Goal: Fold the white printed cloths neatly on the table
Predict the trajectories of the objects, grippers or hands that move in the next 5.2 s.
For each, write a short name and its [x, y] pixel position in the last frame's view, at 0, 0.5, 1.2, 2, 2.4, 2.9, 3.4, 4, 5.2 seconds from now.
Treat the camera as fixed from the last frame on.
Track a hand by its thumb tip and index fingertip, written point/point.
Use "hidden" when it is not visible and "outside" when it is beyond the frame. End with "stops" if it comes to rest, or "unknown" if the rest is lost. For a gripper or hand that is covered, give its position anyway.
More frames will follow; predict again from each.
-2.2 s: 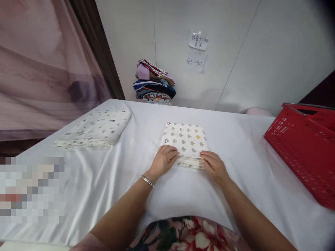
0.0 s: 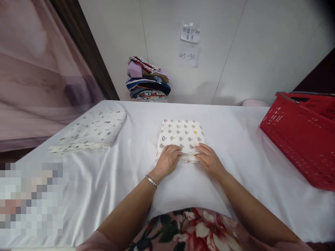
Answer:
right hand: [200, 157]/[196, 159] [199, 157]/[195, 158] [199, 157]/[195, 157] [199, 155]/[194, 154] [200, 156]/[195, 156] [204, 153]/[200, 152] [209, 149]/[208, 150] [207, 151]/[204, 148] [203, 156]/[202, 152]

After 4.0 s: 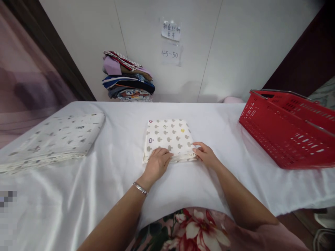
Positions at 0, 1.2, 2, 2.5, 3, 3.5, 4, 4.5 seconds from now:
left hand: [171, 157]/[174, 156] [171, 158]/[174, 155] [171, 159]/[174, 156] [170, 158]/[174, 155] [170, 159]/[174, 156] [169, 159]/[174, 158] [169, 158]/[173, 158] [162, 146]/[161, 137]
right hand: [194, 149]/[192, 146] [192, 155]/[190, 150] [194, 154]/[193, 152] [196, 154]/[194, 152] [197, 155]/[193, 154] [185, 146]/[180, 140] [178, 152]/[176, 142] [177, 152]/[175, 142]

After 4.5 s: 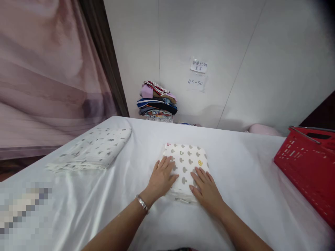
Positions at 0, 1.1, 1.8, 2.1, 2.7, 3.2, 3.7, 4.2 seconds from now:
white mushroom-print cloth: [184, 169] [187, 171] [173, 162] [172, 162] [172, 173] [170, 174] stops
left hand: [176, 176]/[176, 165] [173, 175]/[168, 162] [155, 148]/[155, 141] [148, 152]/[146, 147] [146, 193]/[143, 194] [147, 193]/[141, 200] [147, 193]/[141, 200] [146, 190]/[142, 200]
right hand: [192, 187]/[191, 173] [185, 154]/[187, 148] unknown

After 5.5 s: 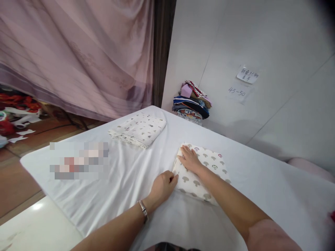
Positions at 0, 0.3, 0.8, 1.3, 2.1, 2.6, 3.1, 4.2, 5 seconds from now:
white mushroom-print cloth: [201, 172] [201, 170] [201, 170] [198, 171] [202, 172] [196, 182] [194, 182] [203, 183] [201, 175]
left hand: [176, 176]/[172, 185] [175, 176]/[171, 185] [176, 175]/[170, 184] [175, 175]/[170, 184] [176, 174]/[172, 171] [170, 160]/[168, 158] [169, 158]/[165, 161] [179, 157]/[171, 153] [184, 142]/[176, 144]
right hand: [178, 157]/[180, 148] [172, 166]/[174, 156] [175, 164]/[177, 153] [178, 152]/[181, 144] [218, 167]/[223, 160] [222, 194]/[227, 182] [212, 165]/[211, 164] [216, 172]/[217, 175] unknown

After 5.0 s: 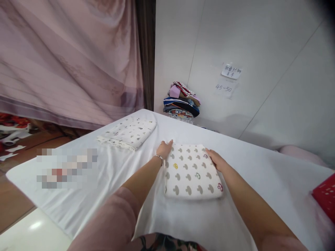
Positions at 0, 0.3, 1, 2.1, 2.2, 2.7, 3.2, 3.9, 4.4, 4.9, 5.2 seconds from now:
white mushroom-print cloth: [191, 170] [192, 170] [189, 171] [191, 170] [190, 170] [189, 169] [189, 171] [191, 170] [191, 169] [202, 166] [204, 164]
left hand: [172, 141]/[166, 143] [172, 142]/[166, 143] [172, 143]/[168, 144] [169, 171]/[166, 163] [169, 172]/[166, 164] [169, 171]/[167, 163] [183, 152]/[179, 145] [182, 151]/[178, 145] [173, 146]/[171, 143] [177, 157]/[175, 160] [176, 157]/[175, 160]

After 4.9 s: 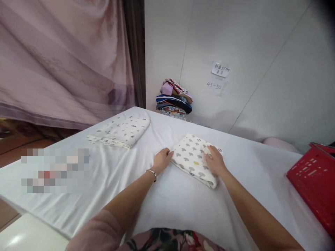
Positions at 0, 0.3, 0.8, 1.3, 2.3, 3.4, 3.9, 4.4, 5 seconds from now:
left hand: [172, 152]/[170, 155] [171, 152]/[171, 155] [168, 157]/[171, 153] [167, 155]/[170, 154] [178, 144]/[175, 148] [183, 138]/[180, 142] [187, 136]/[181, 140] [186, 135]/[181, 139] [188, 141]/[183, 136]
right hand: [206, 155]/[207, 147] [195, 169]/[193, 163] [197, 177]/[193, 165] stops

